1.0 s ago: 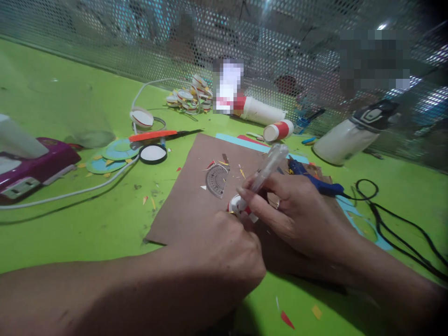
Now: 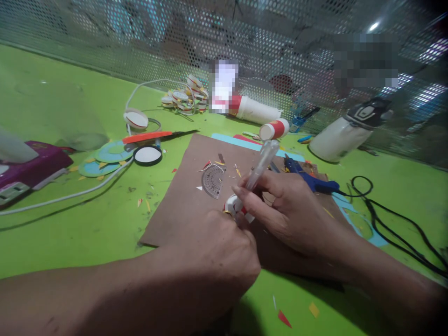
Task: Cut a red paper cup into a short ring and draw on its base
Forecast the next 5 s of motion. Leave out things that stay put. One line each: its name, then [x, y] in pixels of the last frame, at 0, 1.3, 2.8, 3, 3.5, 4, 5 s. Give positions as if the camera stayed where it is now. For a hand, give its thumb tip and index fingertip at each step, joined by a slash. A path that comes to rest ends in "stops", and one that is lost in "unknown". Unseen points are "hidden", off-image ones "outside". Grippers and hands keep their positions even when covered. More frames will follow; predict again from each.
clear plastic pen: [257, 173] [314, 183] [320, 204] [304, 202] [292, 198] [283, 203] [263, 234]
short paper cup ring with white base: [237, 207] [243, 211] [255, 196] [258, 199] [255, 194] [237, 172] [208, 141]
left hand: [230, 247]/[226, 260] [227, 190]/[228, 187] [251, 215]/[254, 179] [255, 220]/[258, 182] [249, 213]/[256, 180] [250, 188]/[226, 168] [223, 151]/[201, 143]
right hand: [241, 190]/[241, 203] [284, 177]/[273, 176] [296, 189]/[281, 182] [289, 189]/[277, 179] [285, 191]/[272, 176] [275, 195]/[264, 184] [251, 241]/[242, 227]

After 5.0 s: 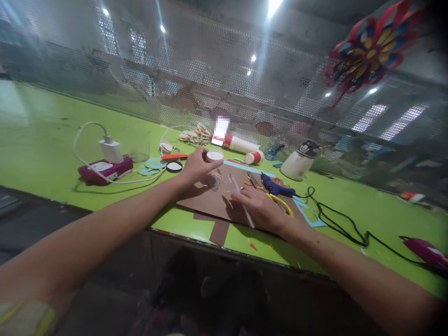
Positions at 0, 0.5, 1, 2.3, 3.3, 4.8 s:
clear plastic pen: [242, 202] [259, 259] [253, 239] [257, 230] [275, 176] [291, 184]
short paper cup ring with white base: [214, 157] [216, 161] [219, 163] [223, 167] [236, 172] [255, 175]
left hand: [222, 162]/[210, 158] [224, 167]/[211, 162] [225, 169]/[212, 165] [231, 174]/[223, 170] [237, 181]/[237, 165] [256, 188]/[262, 170]
right hand: [236, 203]/[232, 201] [253, 250]/[240, 246] [250, 232]/[238, 231] [247, 229]/[241, 221] [269, 168]/[258, 168] [268, 179]/[264, 175]

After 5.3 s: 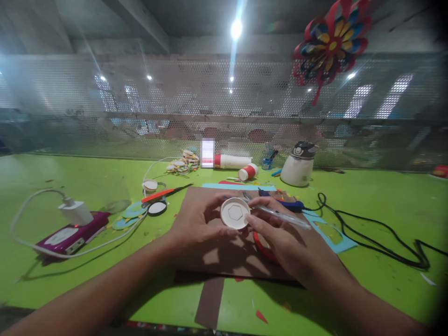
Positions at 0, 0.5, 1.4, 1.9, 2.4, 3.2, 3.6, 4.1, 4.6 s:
clear plastic pen: [280, 216] [286, 215] [298, 217] [286, 222] [298, 211] [272, 236] [265, 239] [263, 243] [250, 243]
short paper cup ring with white base: [235, 214] [223, 207] [219, 207] [221, 215] [226, 215] [229, 221] [231, 222] [231, 225] [229, 228]
left hand: [238, 234]/[241, 202] [229, 227]/[227, 197] [211, 193]/[229, 199] [214, 201]/[235, 204] [221, 203]/[235, 204] [223, 212]/[239, 197] [222, 213]/[239, 198] [224, 213]/[240, 199] [235, 243]/[239, 219]
right hand: [244, 214]/[249, 209] [267, 200]/[252, 195] [268, 209]/[263, 212] [262, 214]/[248, 213] [267, 201]/[253, 197] [239, 234]/[237, 210] [233, 239]/[234, 208] [235, 239]/[234, 212] [233, 239]/[235, 223]

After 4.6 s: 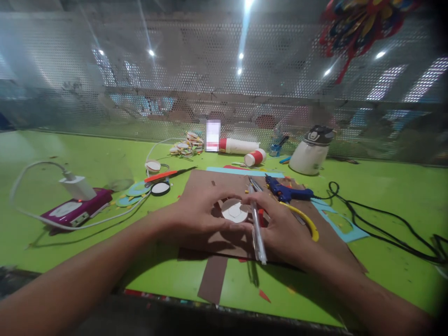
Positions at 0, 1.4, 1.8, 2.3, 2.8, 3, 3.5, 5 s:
clear plastic pen: [257, 227] hidden [295, 188] [286, 189] [288, 187] [282, 193] [278, 200] [288, 207]
short paper cup ring with white base: [234, 211] [232, 223] stops
clear plastic protractor: hidden [208, 200] [208, 200] [211, 189] [191, 180] [208, 195] [238, 197] [251, 214]
left hand: [242, 227]/[246, 203] [202, 161]/[199, 171] [205, 195]/[206, 190] [212, 211]/[219, 186] [201, 171]/[200, 169] [218, 179]/[218, 176] [249, 182]/[240, 187] [237, 231]/[235, 220]

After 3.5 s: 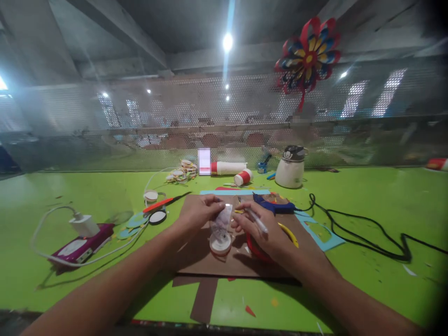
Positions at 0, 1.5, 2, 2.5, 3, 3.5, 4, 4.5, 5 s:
clear plastic pen: [254, 218] [260, 224] [262, 217] [271, 208] [259, 217] [261, 219] [259, 217] [247, 231] [240, 241]
clear plastic protractor: [223, 219] [233, 233] [232, 227] [240, 218] [232, 233] [232, 233] [212, 238] [216, 244] [215, 244]
left hand: [230, 205]/[225, 209] [225, 250]/[220, 240] [217, 210]/[214, 221] [228, 258]/[225, 261] [235, 249]/[243, 213] [238, 253]/[246, 214] [220, 256]/[222, 213] [222, 261]/[221, 213] [220, 261]/[219, 216]
right hand: [234, 217]/[237, 213] [241, 220]/[241, 213] [242, 217]/[241, 210] [252, 208]/[251, 202] [240, 216]/[240, 211] [242, 216]/[241, 213] [244, 213]/[242, 214] [233, 235]/[229, 222] [227, 250]/[223, 233]

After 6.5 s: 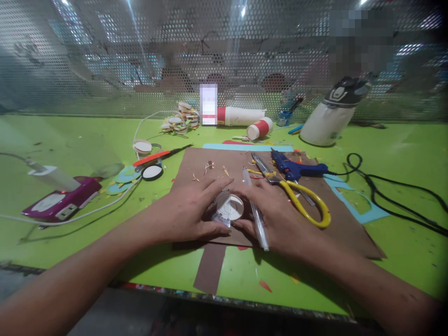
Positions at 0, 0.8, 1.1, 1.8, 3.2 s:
clear plastic pen: [255, 212] [312, 185] [315, 184] [292, 197] [288, 174]
left hand: [228, 228]/[231, 179] [230, 230]/[228, 192] stops
right hand: [237, 218]/[230, 195] [279, 159]/[259, 158] [274, 165]/[257, 189] [254, 190]/[246, 189] [257, 176]/[256, 203]

